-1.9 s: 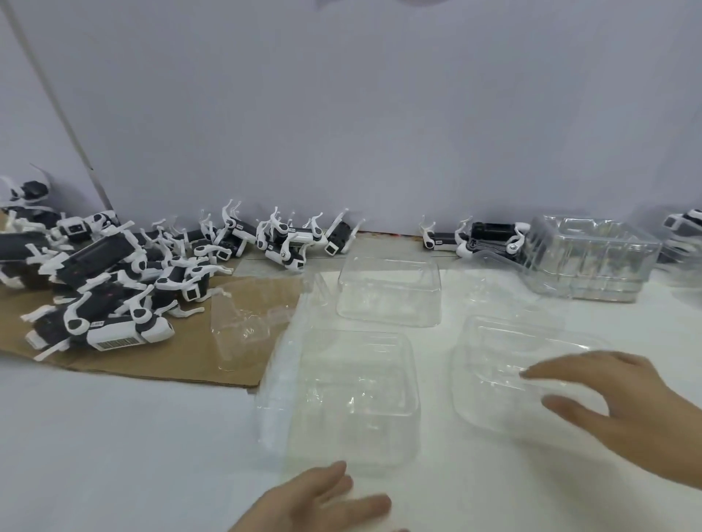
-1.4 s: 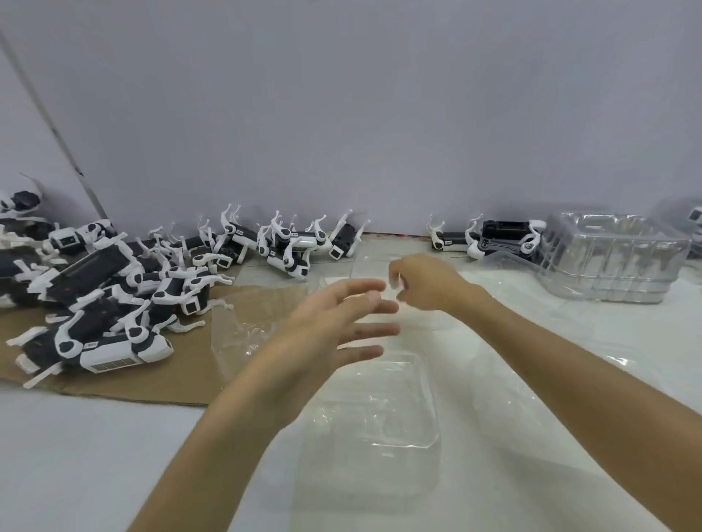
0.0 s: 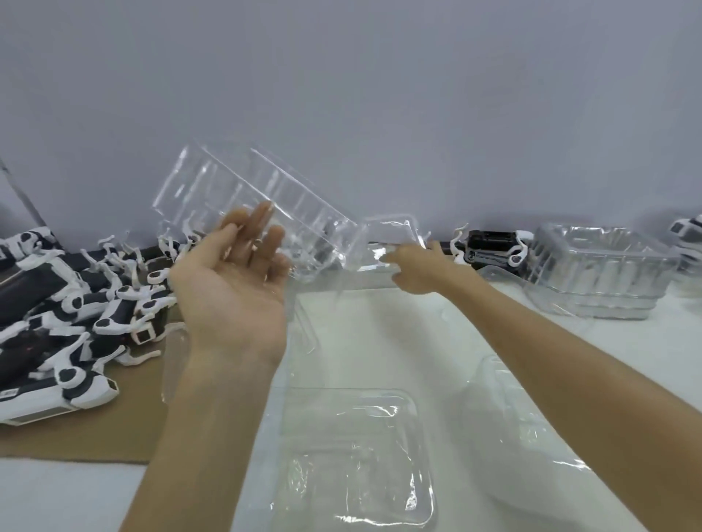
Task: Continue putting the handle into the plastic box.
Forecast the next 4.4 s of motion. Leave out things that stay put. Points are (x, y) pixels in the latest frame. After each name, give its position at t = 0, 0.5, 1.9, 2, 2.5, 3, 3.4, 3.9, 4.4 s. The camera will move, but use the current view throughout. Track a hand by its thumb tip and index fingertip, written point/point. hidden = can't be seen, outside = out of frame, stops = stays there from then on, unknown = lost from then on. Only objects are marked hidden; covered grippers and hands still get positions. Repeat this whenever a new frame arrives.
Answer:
black and white robot dog toy: hidden hidden (251, 212) (245, 205) (337, 207) (321, 444) (327, 476) (331, 489) outside
clear plastic tray: (353, 461) (353, 461) (353, 461) (353, 461) (353, 461) (353, 461) (342, 486) (341, 512) (341, 519)
clear plastic tray: (254, 211) (337, 228) (398, 335) stops
left hand: (241, 231)/(248, 213) (305, 246)/(314, 257) (239, 258)/(190, 201) (258, 241)/(191, 176) (365, 228)/(373, 221) (250, 481)/(257, 419) (249, 462)/(264, 423) (269, 463)/(271, 451) (302, 486)/(300, 450)
right hand: (394, 267)/(379, 258) (376, 243)/(364, 218) (276, 208)/(261, 193) (274, 188)/(252, 168) (337, 227)/(335, 160) (327, 437)/(299, 403) (330, 464)/(307, 436) (341, 462)/(314, 438) outside/(314, 470)

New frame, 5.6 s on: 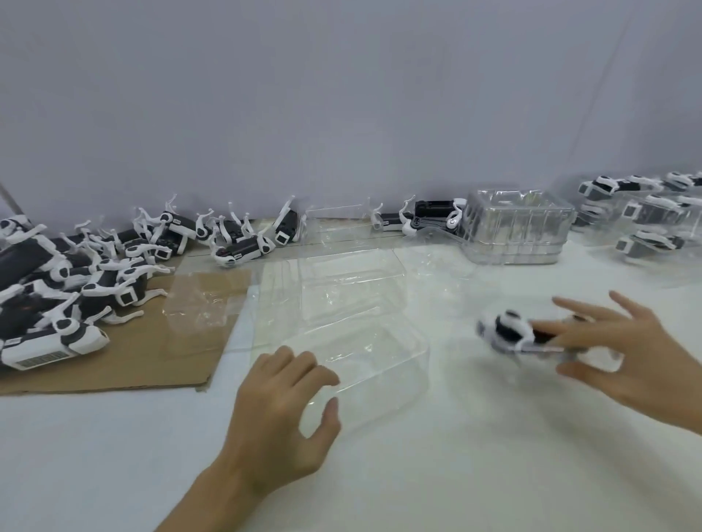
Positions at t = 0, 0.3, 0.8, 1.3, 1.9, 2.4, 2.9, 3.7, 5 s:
black and white robot dog toy: (532, 336) (536, 331) (603, 286) stops
black and white robot dog toy: (244, 250) (244, 250) (244, 250) (244, 250) (244, 250) hidden hidden (364, 286) (363, 346)
clear plastic tray: (537, 356) (528, 350) (589, 295) stops
clear plastic tray: (356, 373) (358, 370) (375, 362) stops
right hand: (551, 378)/(533, 354) (547, 353)/(524, 306) (548, 326)/(559, 303) (442, 224)/(436, 213) unknown

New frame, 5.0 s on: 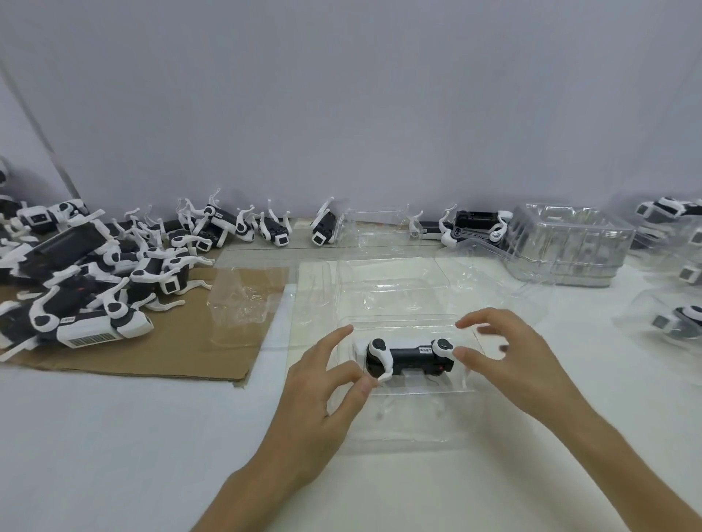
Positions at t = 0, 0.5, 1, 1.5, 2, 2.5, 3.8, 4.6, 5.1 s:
black and white robot dog toy: (409, 359) (513, 361) hidden hidden hidden hidden hidden (626, 348) (626, 348)
black and white robot dog toy: (101, 327) (101, 327) (103, 327) (175, 275) (272, 253) (265, 298) (268, 290) (263, 297) (268, 273)
black and white robot dog toy: (49, 307) (49, 307) (49, 307) (49, 307) (67, 301) (91, 304) (390, 233) (387, 281) (389, 285)
clear plastic tray: (411, 378) (509, 374) hidden hidden hidden hidden hidden (609, 356) (609, 356)
clear plastic tray: (258, 307) (258, 307) (258, 307) (258, 307) (258, 307) (258, 307) (265, 313) (259, 320) (263, 294)
left hand: (367, 381)/(376, 385) (323, 354)/(328, 328) (110, 355)/(108, 306) (168, 260)/(127, 268) (113, 316)/(62, 283) (81, 321)/(61, 297) (321, 299)/(317, 283) (289, 331)/(300, 312) (267, 324)/(258, 272)
right hand: (455, 351)/(454, 328) (421, 376)/(397, 350) (537, 342)/(513, 329) (250, 346)/(244, 275) (277, 251)/(264, 234) (274, 287)/(255, 283) (385, 224)/(374, 214) (389, 276)/(377, 268) (377, 293)/(372, 270)

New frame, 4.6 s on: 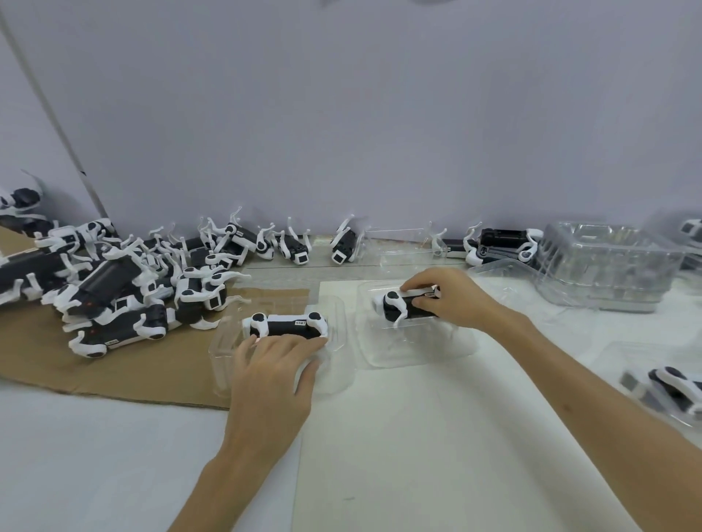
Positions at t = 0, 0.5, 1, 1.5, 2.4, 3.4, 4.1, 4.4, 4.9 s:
black and white robot dog toy: (671, 392) (671, 392) (671, 392) (671, 392) (671, 392) (671, 392) (671, 392) (671, 392) outside
black and white robot dog toy: (285, 326) (290, 298) (317, 265) stops
black and white robot dog toy: (411, 304) (414, 310) (407, 339) (391, 346) (387, 348) (414, 376) (416, 380) (399, 371) (393, 365)
clear plastic tray: (653, 397) (653, 397) (653, 397) (653, 397) (653, 397) (653, 397) (653, 397) (653, 397) (692, 430)
clear plastic tray: (417, 327) (417, 330) (400, 363) (392, 350) (386, 350) (417, 400) (416, 403) (406, 392) (398, 383)
clear plastic tray: (281, 349) (285, 319) (314, 279) stops
left hand: (311, 361)/(323, 341) (288, 350)/(279, 297) (365, 326)/(337, 323) (347, 343)/(318, 303) (380, 367)/(316, 311) (395, 393)/(420, 379) (390, 403)/(421, 387) (353, 372)/(363, 329) (341, 359)/(342, 327)
right hand: (414, 300)/(402, 291) (402, 320)/(396, 294) (412, 338)/(395, 315) (437, 340)/(437, 298) (426, 343)/(429, 328) (447, 417)/(398, 418) (447, 422)/(397, 406) (488, 358)/(471, 318) (644, 486)/(648, 404)

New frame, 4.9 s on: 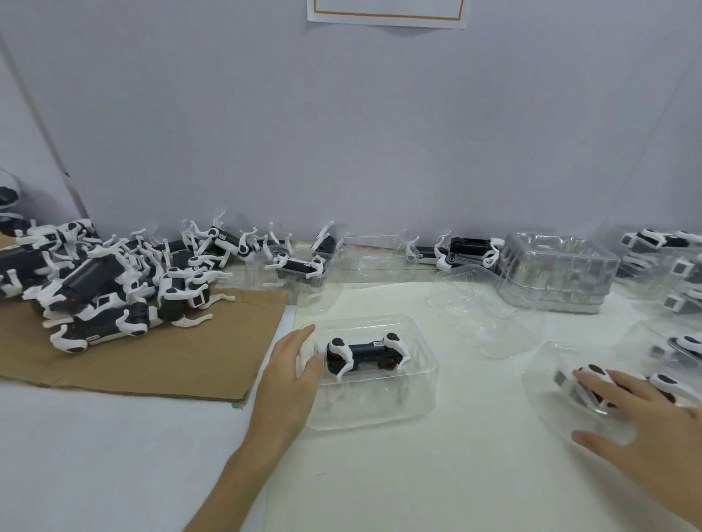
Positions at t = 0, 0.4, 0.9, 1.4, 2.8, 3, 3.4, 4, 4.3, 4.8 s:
black and white robot dog toy: (620, 392) (523, 315) (559, 400) (613, 371) stops
black and white robot dog toy: (363, 354) (367, 355) (340, 351) (339, 350) (369, 339) (439, 294) stops
black and white robot dog toy: (324, 243) (324, 243) (324, 243) (324, 243) (324, 243) (324, 243) (324, 243) (324, 243) (317, 247) (310, 212)
clear plastic tray: (609, 404) (524, 323) (565, 418) (602, 384) stops
clear plastic tray: (367, 371) (372, 371) (343, 369) (342, 368) (372, 356) (443, 308) stops
clear plastic tray: (480, 313) (480, 313) (480, 313) (480, 313) (465, 251) (477, 243) (360, 372) stops
left hand: (316, 350)/(318, 322) (319, 351)/(320, 322) (283, 350)/(291, 317) (283, 351)/(292, 317) (332, 349)/(334, 327) (346, 356)/(355, 332) (278, 325)/(281, 306) (290, 355)/(309, 326) (303, 347)/(317, 323) (299, 353)/(319, 328)
right hand: (577, 457)/(581, 388) (471, 377)/(492, 291) (487, 444)/(503, 366) (489, 412)/(509, 366) (473, 296)/(468, 279) (476, 299)/(475, 279) (380, 392)/(363, 377) (333, 230)/(327, 224) (329, 239)/(305, 238) (306, 219)/(305, 208)

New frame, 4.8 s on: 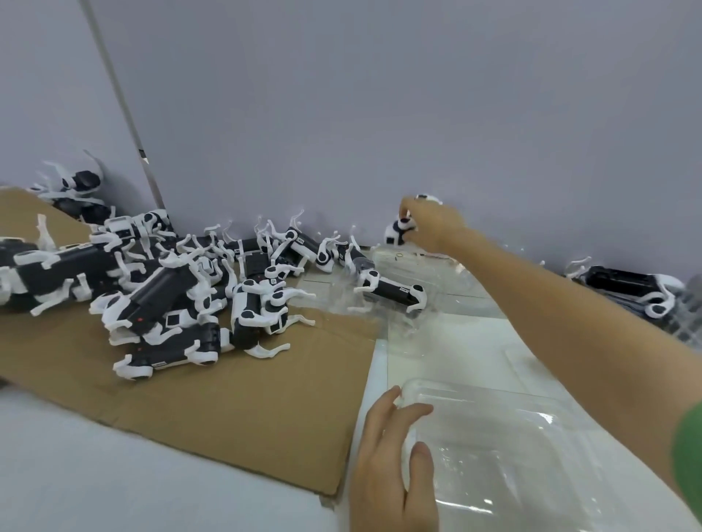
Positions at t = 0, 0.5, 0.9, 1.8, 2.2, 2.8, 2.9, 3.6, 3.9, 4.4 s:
black and white robot dog toy: (410, 222) (523, 203) (630, 416) (495, 424) (490, 444) (505, 460) (505, 460) (546, 453) stops
clear plastic tray: (505, 461) (505, 461) (505, 461) (505, 461) (505, 461) (505, 461) (505, 461) (523, 436) stops
left hand: (424, 453)/(458, 423) (430, 463)/(450, 419) (435, 454)/(457, 426) (414, 437)/(445, 413) (412, 436)/(446, 407) (433, 438)/(436, 397) (429, 433)/(412, 388) (525, 513)/(447, 392) (533, 517)/(445, 392) outside/(431, 381)
right hand: (405, 229)/(404, 215) (555, 153)/(524, 166) (663, 375)/(593, 376) (504, 450)/(476, 393) (501, 465)/(473, 417) (576, 408)/(563, 388) (590, 419)/(574, 395) (628, 480)/(617, 388) (633, 478)/(616, 392) (628, 487)/(647, 421)

